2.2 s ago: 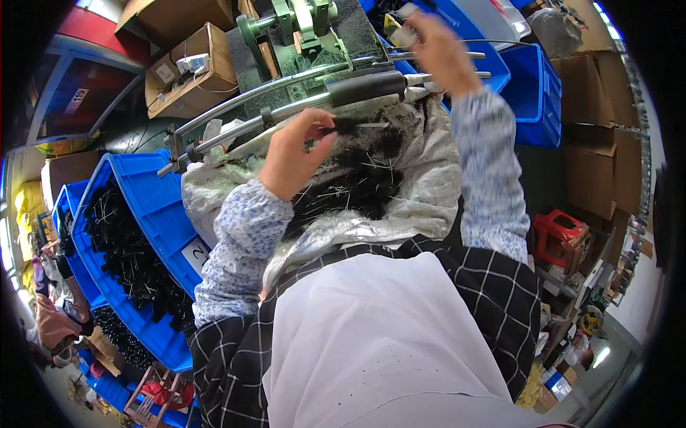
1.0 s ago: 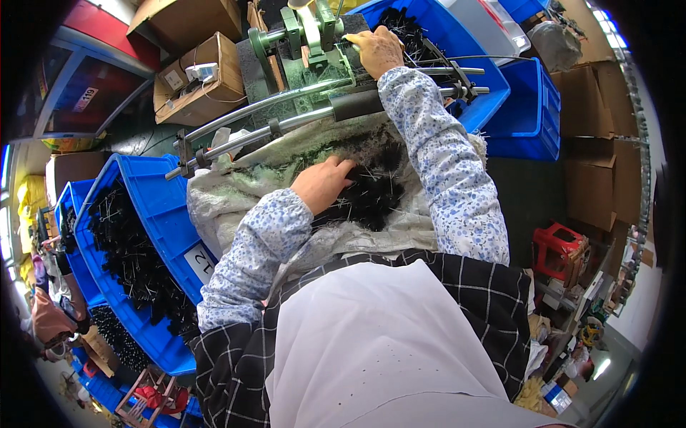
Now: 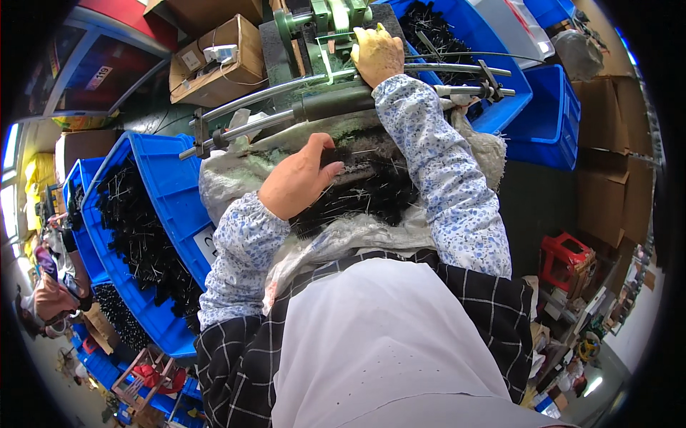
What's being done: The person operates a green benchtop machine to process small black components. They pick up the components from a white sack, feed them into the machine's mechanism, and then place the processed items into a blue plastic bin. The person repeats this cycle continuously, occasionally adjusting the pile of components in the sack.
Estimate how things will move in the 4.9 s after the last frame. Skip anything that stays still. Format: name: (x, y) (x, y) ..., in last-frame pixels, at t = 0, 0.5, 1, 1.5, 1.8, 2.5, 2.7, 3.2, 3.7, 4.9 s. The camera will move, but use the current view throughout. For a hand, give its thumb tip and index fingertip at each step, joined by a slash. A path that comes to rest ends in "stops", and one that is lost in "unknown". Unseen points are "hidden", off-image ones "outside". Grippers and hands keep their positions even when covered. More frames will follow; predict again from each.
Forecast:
sliding metal carriage with black grip: (337, 103) (395, 92) (397, 90) (384, 96) (382, 95) (346, 100) (343, 100) (396, 93) (387, 94) (388, 95)
black wire-stem brush: (340, 42) (383, 29) hidden hidden hidden hidden hidden hidden hidden hidden
black wire-stem brush: (334, 157) (331, 130) (367, 108) (372, 33) (366, 32) (347, 39) (345, 39) (391, 33) hidden hidden
black wire-stem brush: hidden hidden hidden hidden (383, 157) (348, 145) (349, 142) (380, 137) (399, 78) (379, 35)
left hand: (337, 167)/(326, 144) (323, 139)/(320, 122) (369, 119)/(360, 95) (373, 172)/(381, 151) (371, 165)/(377, 148) (336, 148)/(333, 135) (336, 144)/(335, 131) (363, 137)/(363, 125) (380, 124)/(371, 102) (368, 173)/(366, 152)
right hand: (356, 46)/(359, 31) (412, 26)/(413, 20) (378, 118)/(370, 95) (390, 38)/(383, 29) (386, 35)/(377, 25) (362, 43)/(366, 37) (358, 45)/(363, 35) (414, 30)/(416, 33) (398, 80)/(393, 66) (396, 45)/(400, 28)

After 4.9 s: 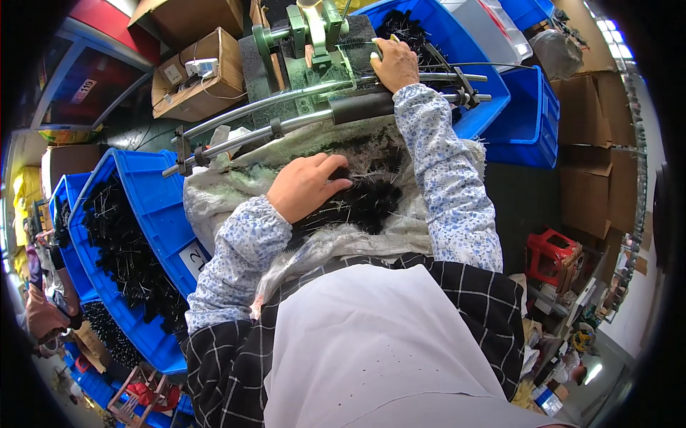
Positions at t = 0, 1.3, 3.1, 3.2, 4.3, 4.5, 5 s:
sliding metal carriage with black grip: (364, 107) (375, 100) (333, 110) (342, 110) (361, 108) stops
black wire-stem brush: (345, 173) (362, 114) (335, 53) (339, 52) hidden hidden hidden
black wire-stem brush: hidden hidden (339, 169) (338, 170) (352, 46) (346, 46) (343, 44)
left hand: (346, 185)/(342, 165) (365, 123)/(359, 110) (330, 181)/(333, 161) (328, 180)/(330, 161) (343, 172)/(345, 146) (336, 175)/(342, 155) (345, 162)/(347, 146)
right hand: (372, 56)/(375, 40) (377, 110)/(371, 100) (346, 55)/(350, 49) (354, 55)/(357, 48) (369, 52)/(366, 43) (366, 51)/(360, 43) (361, 46)/(351, 37)

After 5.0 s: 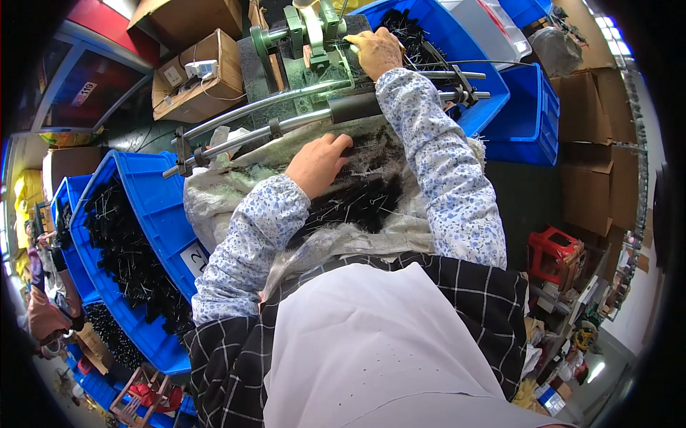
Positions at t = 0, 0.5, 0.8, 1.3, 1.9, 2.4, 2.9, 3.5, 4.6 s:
sliding metal carriage with black grip: (357, 107) (330, 110) (319, 114) (363, 104) (358, 106) (355, 107) (355, 106) (341, 109) (363, 106)
black wire-stem brush: (339, 44) (330, 54) (319, 54) (353, 45) hidden hidden hidden hidden hidden
black wire-stem brush: (349, 153) (326, 143) (333, 150) (332, 124) (349, 50) (341, 48) (335, 45) (337, 50) hidden
black wire-stem brush: hidden hidden hidden hidden hidden hidden (342, 160) (332, 149) (345, 112)
left hand: (343, 161)/(345, 145) (320, 155)/(322, 138) (328, 160)/(330, 143) (330, 132)/(331, 114) (339, 162)/(343, 138) (337, 180)/(346, 163) (334, 170)/(338, 151) (329, 161)/(331, 142) (343, 124)/(342, 104)
right hand: (357, 46)/(347, 37) (343, 59)/(345, 45) (334, 58)/(336, 46) (394, 38)/(387, 33) (365, 55)/(359, 48) (360, 48)/(351, 40) (358, 45)/(344, 38) (352, 55)/(354, 46) (377, 87)/(370, 75)

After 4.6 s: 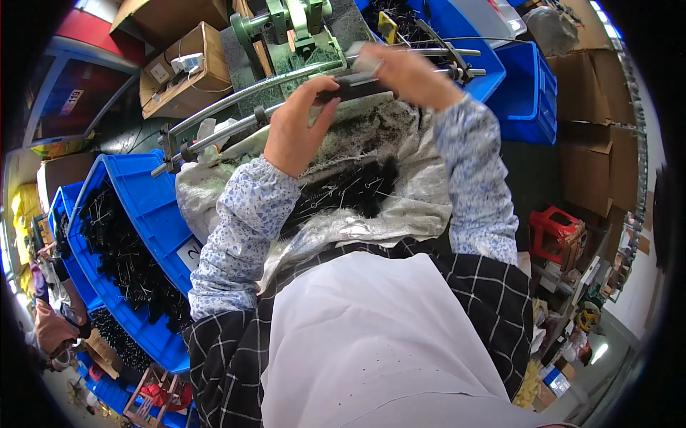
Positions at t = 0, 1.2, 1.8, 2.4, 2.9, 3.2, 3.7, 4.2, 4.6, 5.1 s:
sliding metal carriage with black grip: (357, 86) (355, 86) (323, 93) (367, 82) (357, 85) (359, 86) (356, 86) (357, 86) (357, 87) (314, 97)
black wire-stem brush: (338, 92) (335, 24) (320, 33) (352, 23) hidden hidden hidden hidden hidden hidden
black wire-stem brush: hidden (342, 145) (317, 140) (313, 122) (333, 89) (346, 30) (339, 29) (336, 23) (345, 24) (314, 34)
black wire-stem brush: hidden hidden hidden hidden hidden hidden hidden (344, 164) (340, 159) (334, 151)
left hand: (336, 105)/(334, 84) (351, 159)/(348, 133) (327, 154)/(322, 130) (305, 134)/(307, 112) (332, 106)/(328, 86) (352, 156)/(348, 134) (356, 182)/(355, 160) (337, 189)/(336, 164) (335, 173)/(333, 151) (335, 167)/(336, 140)
right hand: (372, 66)/(364, 54) (350, 25)/(345, 17) (334, 38)/(337, 28) (369, 16)/(371, 14) (358, 82)/(349, 60) (361, 31)/(359, 24) (357, 30)/(353, 21) (353, 23)/(345, 17) (363, 35)/(366, 19) (328, 39)/(330, 28)

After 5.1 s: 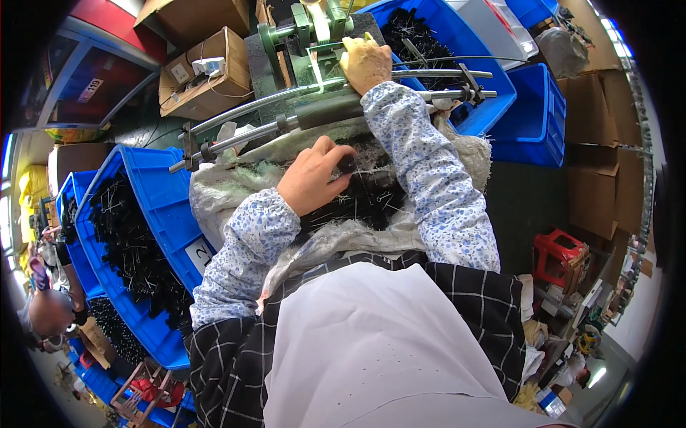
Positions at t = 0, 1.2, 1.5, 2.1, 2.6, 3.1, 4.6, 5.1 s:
sliding metal carriage with black grip: (330, 111) (377, 101) (377, 101) (366, 102) (376, 97) (384, 92) (380, 96) (371, 101)
black wire-stem brush: (347, 164) (345, 157) (359, 133) (353, 41) (360, 43) (381, 47) hidden hidden
black wire-stem brush: hidden hidden hidden hidden hidden hidden (369, 126) (360, 48)
left hand: (347, 179)/(350, 154) (341, 169)/(334, 150) (361, 148)/(358, 128) (364, 200)/(355, 173) (363, 192)/(352, 155) (354, 185)/(347, 156) (366, 145)/(359, 122) (328, 222)/(327, 198)
right hand: (345, 55)/(347, 45) (404, 29)/(406, 28) (380, 116)/(378, 105) (370, 46)/(363, 38) (374, 42)/(363, 34) (388, 47)/(388, 31) (381, 113)/(372, 102) (380, 51)/(374, 42)

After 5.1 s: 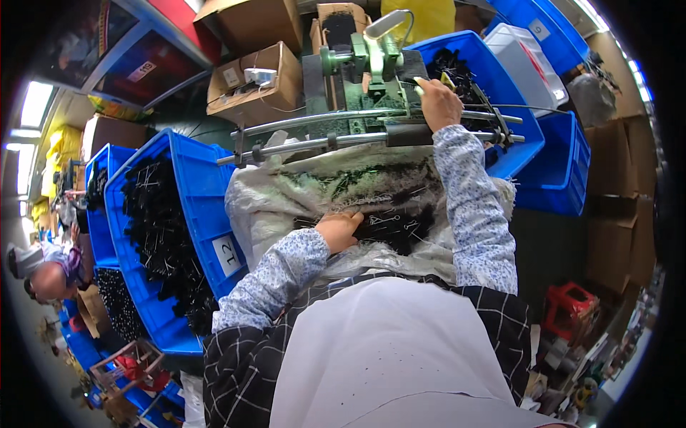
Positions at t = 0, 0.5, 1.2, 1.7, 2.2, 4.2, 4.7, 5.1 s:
sliding metal carriage with black grip: (411, 135) (408, 136) (407, 137) (380, 136) (415, 135) (409, 137) (365, 137) (412, 128)
black wire-stem brush: (406, 83) (403, 80) (407, 82) (385, 84) (414, 80) hidden hidden hidden
black wire-stem brush: hidden hidden (360, 211) (359, 200) (338, 199) (410, 80) (373, 86) hidden
left hand: (355, 242)/(358, 219) (360, 231)/(358, 214) (350, 212)/(350, 204) (353, 211)/(360, 189) (336, 207)/(340, 194) (199, 218)/(183, 211) (200, 218)/(185, 209) (205, 217)/(189, 210)
right hand: (424, 89)/(420, 80) (419, 85)/(414, 76) (418, 91)/(422, 78) (399, 89)/(402, 79) (443, 75)/(439, 72) (419, 91)/(424, 75) (386, 88)/(389, 83) (421, 87)/(421, 72)

